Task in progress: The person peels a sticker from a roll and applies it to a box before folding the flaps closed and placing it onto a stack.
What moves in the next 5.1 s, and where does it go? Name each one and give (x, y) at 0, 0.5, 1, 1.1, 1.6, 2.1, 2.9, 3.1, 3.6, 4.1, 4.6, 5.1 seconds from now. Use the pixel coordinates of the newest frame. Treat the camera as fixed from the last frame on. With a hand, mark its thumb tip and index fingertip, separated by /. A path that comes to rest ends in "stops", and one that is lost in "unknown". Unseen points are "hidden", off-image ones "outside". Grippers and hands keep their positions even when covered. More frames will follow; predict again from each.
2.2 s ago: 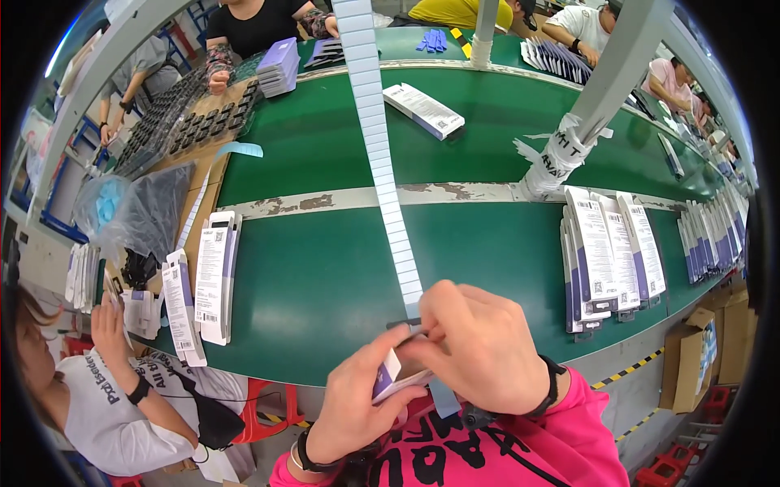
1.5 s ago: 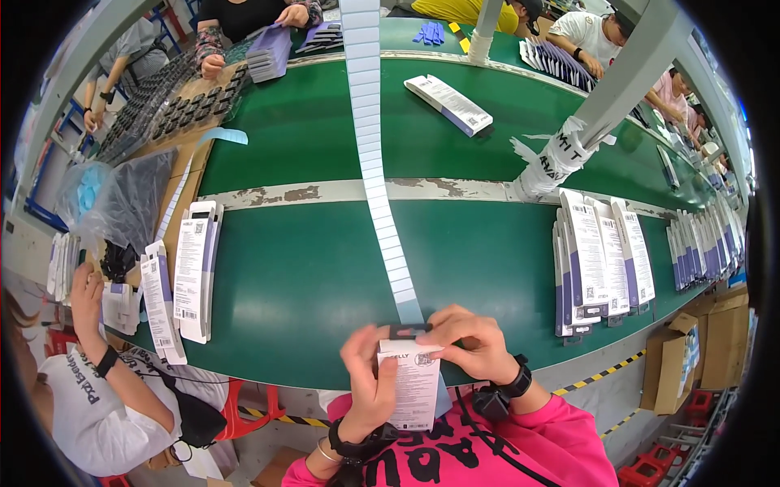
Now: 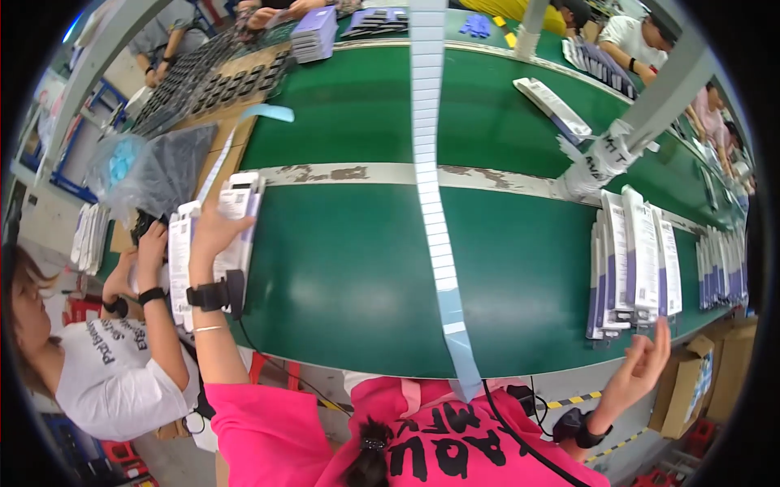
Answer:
long blue strip of white stickers: (429, 201) (434, 202) (410, 189) (412, 191) (412, 196) (419, 194) (430, 192) (431, 199) stops
white and purple box: (234, 231) (396, 311) (405, 316) (410, 313) (418, 316) (418, 324) (425, 325) (429, 325) (455, 346) (444, 344) (444, 359) (453, 371)
small white sticker: (453, 328) (451, 329) (445, 333) (446, 334) hidden hidden (463, 313) (491, 324) hidden hidden hidden hidden
left hand: (247, 219)/(218, 194) (382, 288)/(391, 266) (390, 251)/(424, 252) (388, 248)/(421, 248) (400, 262)/(424, 259) (401, 267)/(426, 264) (404, 289)/(428, 287) (421, 316)/(415, 296) (452, 370)/(434, 313) (432, 365)/(425, 315) (426, 358)/(412, 333) (428, 345)/(426, 333)
right hand: (642, 339)/(657, 317) (463, 334)/(456, 315) (463, 346)/(453, 323) (463, 345)/(453, 324) (461, 340)/(456, 330) (454, 329)/(454, 324) (475, 307)/(475, 299) (495, 324)/(502, 315) (473, 344)/(460, 328) (459, 312)/(470, 286) (461, 349)/(454, 337) (458, 342)/(482, 331)

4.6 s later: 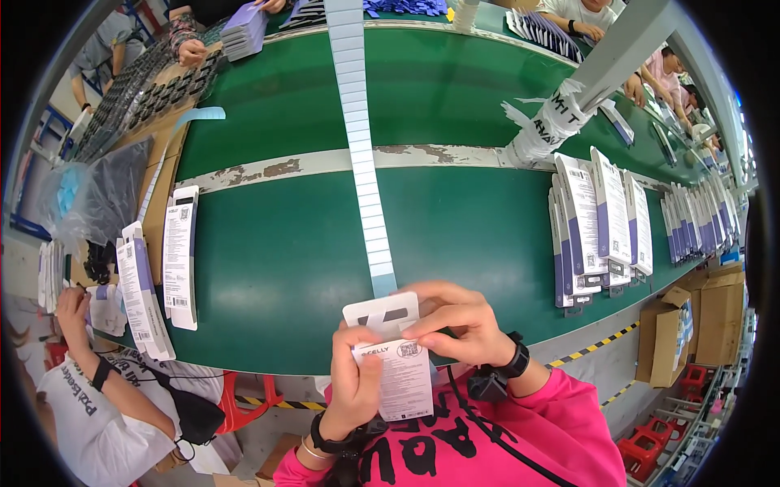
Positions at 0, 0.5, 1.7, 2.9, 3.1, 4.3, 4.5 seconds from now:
long blue strip of white stickers: (366, 183) (366, 183) (366, 183) (340, 157) (342, 159) (365, 185) (365, 185)
white and purple box: (397, 362) (412, 370) (461, 122) (484, 78) stops
white and purple box: (182, 257) (182, 257) (184, 238) (355, 263) (355, 265) (390, 340) (406, 351)
left hand: (384, 356)/(365, 331) (385, 341)/(381, 328) (177, 225)/(168, 214) (327, 207)/(359, 206) (326, 206)/(359, 205) (382, 348)/(339, 294) (393, 351)/(368, 320)
right hand: (418, 343)/(408, 331) (416, 333)/(441, 319) (502, 140)/(506, 122) (397, 251)/(387, 231) (394, 252)/(388, 235) (409, 322)/(412, 281) (419, 347)/(408, 319)

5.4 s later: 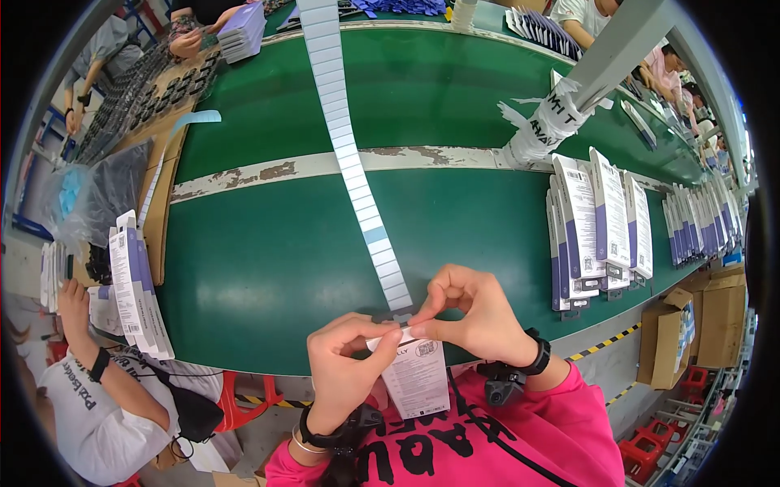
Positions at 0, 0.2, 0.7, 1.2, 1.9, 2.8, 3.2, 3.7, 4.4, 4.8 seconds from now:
white and purple box: (413, 371) (414, 377) (321, 296) (435, 65) stops
white and purple box: hidden hidden hidden hidden (187, 251) (393, 379) (408, 379) (409, 388) (511, 291) (524, 239)
left hand: (394, 336)/(393, 330) (404, 350)/(400, 337) (260, 269)/(242, 244) (380, 291)/(381, 254) (209, 257)/(162, 223) (363, 359)/(350, 338) (390, 357)/(383, 347) (392, 365)/(385, 353) (265, 283)/(198, 287) (241, 235)/(175, 249)
right hand: (415, 333)/(436, 309) (425, 346)/(441, 327) (438, 310)/(435, 297) (406, 291)/(392, 267) (450, 297)/(454, 295) (412, 362)/(412, 331) (421, 359)/(431, 324) (412, 356)/(426, 333) (585, 296)/(588, 277) (589, 271)/(601, 256)

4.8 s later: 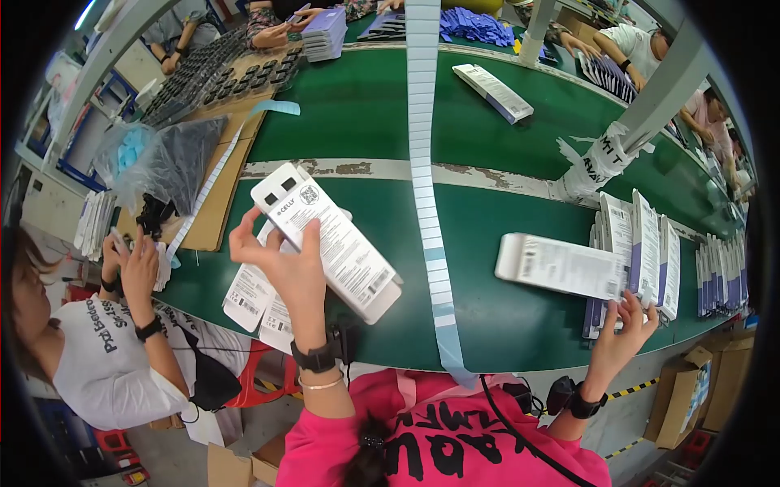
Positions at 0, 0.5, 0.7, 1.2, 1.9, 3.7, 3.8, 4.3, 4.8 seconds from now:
white and purple box: (563, 267) (504, 259) (619, 240) (625, 261) stops
white and purple box: (329, 242) (335, 315) (360, 325) (441, 329) (455, 379) (568, 270) stops
white and purple box: (278, 314) (278, 314) (278, 314) (278, 314) (278, 314) (424, 349) (425, 349) (444, 365) (450, 373)
small white sticker: hidden hidden hidden (565, 264) (479, 335) (465, 292) (465, 295) hidden hidden
left hand: (313, 219)/(248, 218) (289, 303)/(248, 259) (323, 312)/(272, 256) (430, 345)/(374, 272) (443, 349)/(443, 334) (426, 372)/(371, 311) (427, 375)/(375, 318) (425, 344)/(419, 322) (428, 345)/(429, 335)
right hand: (617, 304)/(629, 290) (531, 290)/(536, 237) (601, 281)/(642, 248) (544, 326)/(570, 282) (476, 350)/(499, 327) (438, 356)/(454, 301) (441, 357)/(454, 305) (463, 359)/(466, 327) (460, 346)/(475, 332)

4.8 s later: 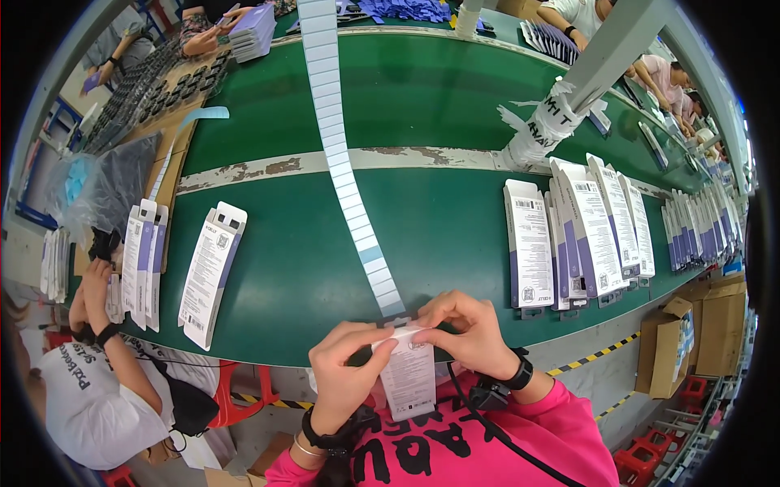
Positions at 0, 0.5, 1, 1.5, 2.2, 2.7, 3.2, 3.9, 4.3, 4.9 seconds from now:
white and purple box: (408, 370) (407, 375) (441, 132) (513, 104) stops
white and purple box: (212, 275) (212, 275) (215, 263) (363, 348) (401, 383) (406, 385) (402, 385) (404, 379) (539, 222) (539, 222)
white and purple box: hidden hidden hidden hidden hidden hidden hidden hidden (135, 246) (350, 364)
small white sticker: hidden hidden hidden (380, 279) (403, 335) (401, 341) (399, 346) hidden hidden (370, 365)
left hand: (384, 341)/(383, 331) (393, 364)/(388, 344) (209, 238)/(190, 209) (370, 351)/(340, 317) (379, 347)/(374, 342) (396, 376)/(387, 354) (390, 376)/(381, 352) (375, 367)/(368, 348) (141, 244)/(111, 214) (382, 383)/(307, 317)
right hand: (417, 338)/(431, 322) (421, 350)/(425, 338) (526, 175)/(527, 151) (379, 351)/(379, 295) (407, 349)/(418, 331) (419, 360)/(423, 353) (410, 356)/(411, 354) (429, 359)/(427, 351) (539, 329)/(559, 300) (384, 361)/(393, 323)

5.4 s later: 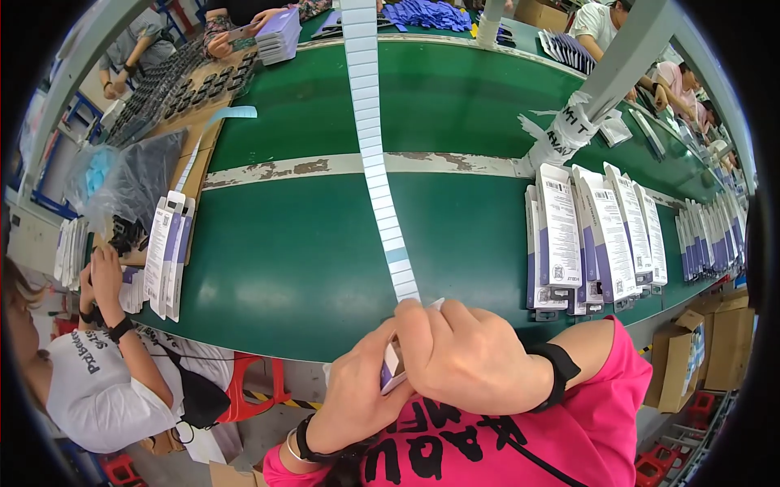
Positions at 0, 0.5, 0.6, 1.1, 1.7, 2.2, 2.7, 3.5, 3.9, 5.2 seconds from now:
long blue strip of white stickers: (379, 195) (379, 195) (379, 195) (379, 195) (379, 195) (379, 195) (379, 195) (377, 181) (371, 154) (374, 187)
white and purple box: (395, 363) (414, 351) (412, 348) (417, 356) (430, 364) (432, 367) (435, 322) (479, 71) stops
white and purple box: hidden hidden hidden hidden hidden hidden (185, 243) (316, 280) (372, 261) (407, 353)
left hand: (422, 376)/(399, 318) (430, 365)/(397, 301) (425, 368)/(391, 303) (415, 363)/(387, 326) (412, 346)/(407, 334) (412, 352)/(409, 340) (340, 315)/(342, 293) (268, 245)/(308, 228) (360, 203)/(382, 205) (395, 346)/(385, 315)
right hand: (421, 340)/(413, 323) (414, 303)/(434, 272) (408, 321)/(430, 281) (432, 348)/(427, 322) (436, 347)/(448, 330) (439, 342)/(448, 329) (499, 278)/(490, 276) (405, 252)/(395, 230) (409, 262)/(398, 248) (417, 339)/(400, 322)

